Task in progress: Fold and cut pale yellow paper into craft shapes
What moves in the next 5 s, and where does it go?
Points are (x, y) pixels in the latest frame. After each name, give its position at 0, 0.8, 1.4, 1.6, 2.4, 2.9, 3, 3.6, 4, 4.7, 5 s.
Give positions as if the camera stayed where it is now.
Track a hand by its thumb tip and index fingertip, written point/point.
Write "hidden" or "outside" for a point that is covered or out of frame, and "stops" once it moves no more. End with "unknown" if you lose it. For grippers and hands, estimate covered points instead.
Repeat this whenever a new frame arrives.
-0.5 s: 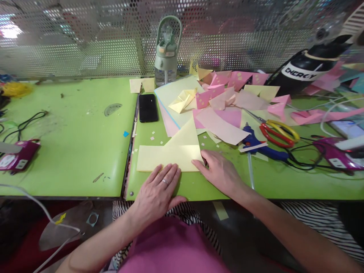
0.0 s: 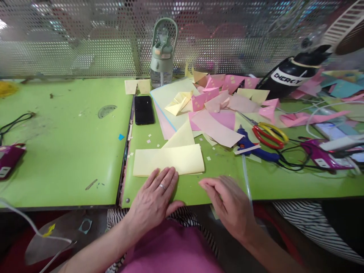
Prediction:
right hand: (206, 183)/(202, 186) (187, 185)/(184, 171) (186, 184)/(182, 169) (186, 183)/(184, 170) (185, 181)/(183, 170) (186, 180)/(183, 170) (186, 180)/(183, 169) (185, 180)/(182, 169) (193, 180)/(191, 167) (193, 182)/(192, 171) (191, 182)/(190, 172)

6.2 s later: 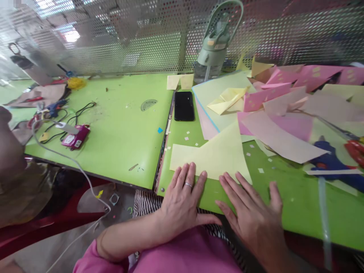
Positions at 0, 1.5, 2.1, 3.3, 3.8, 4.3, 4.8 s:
pale yellow folded paper: (216, 157) (218, 191) (227, 190) (272, 218) (257, 228) (273, 245) (206, 231)
left hand: (223, 228)/(205, 172) (183, 205)/(185, 204) (192, 160)/(185, 162) (197, 188)/(207, 187) (172, 184)/(181, 183) (170, 189)/(179, 189) (173, 190)/(182, 190)
right hand: (216, 197)/(219, 175) (251, 215)/(248, 204) (274, 193)/(272, 186) outside/(350, 265) unknown

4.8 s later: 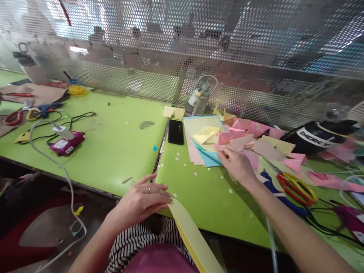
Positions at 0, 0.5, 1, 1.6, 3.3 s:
pale yellow folded paper: (192, 237) (196, 235) (198, 235) (198, 236) (232, 224)
stack of pale yellow and blue sheets: (202, 136) (206, 139) (204, 136) (208, 135) (235, 148)
curved pale pink paper: (247, 172) (246, 173) (255, 173) hidden (283, 177)
left hand: (166, 201)/(173, 202) (167, 201)/(175, 200) (169, 202)/(177, 201) (167, 201)/(176, 200) (168, 172)/(180, 163)
right hand: (218, 154)/(216, 156) (230, 151)/(226, 147) (211, 162)/(208, 158) (227, 149)/(230, 151) (271, 263)/(264, 240)

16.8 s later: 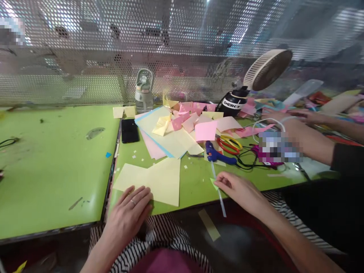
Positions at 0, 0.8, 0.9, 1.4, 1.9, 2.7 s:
pale yellow folded paper: (155, 180) (155, 180) (154, 177) (153, 177) (151, 194) (154, 182)
small light green folded paper: (214, 184) (195, 149) stops
slim metal craft knife: (196, 156) (196, 156) (196, 156) (196, 156) (196, 156) (201, 179)
left hand: (148, 203)/(154, 194) (157, 210)/(159, 194) (161, 216)/(161, 194) (124, 198)/(117, 177) (124, 217)/(135, 205) (142, 201)/(147, 194)
right hand: (214, 180)/(221, 184) (176, 204)/(168, 189) (166, 221)/(159, 199) (168, 211)/(160, 199) (189, 175)/(185, 168) (204, 182)/(204, 186)

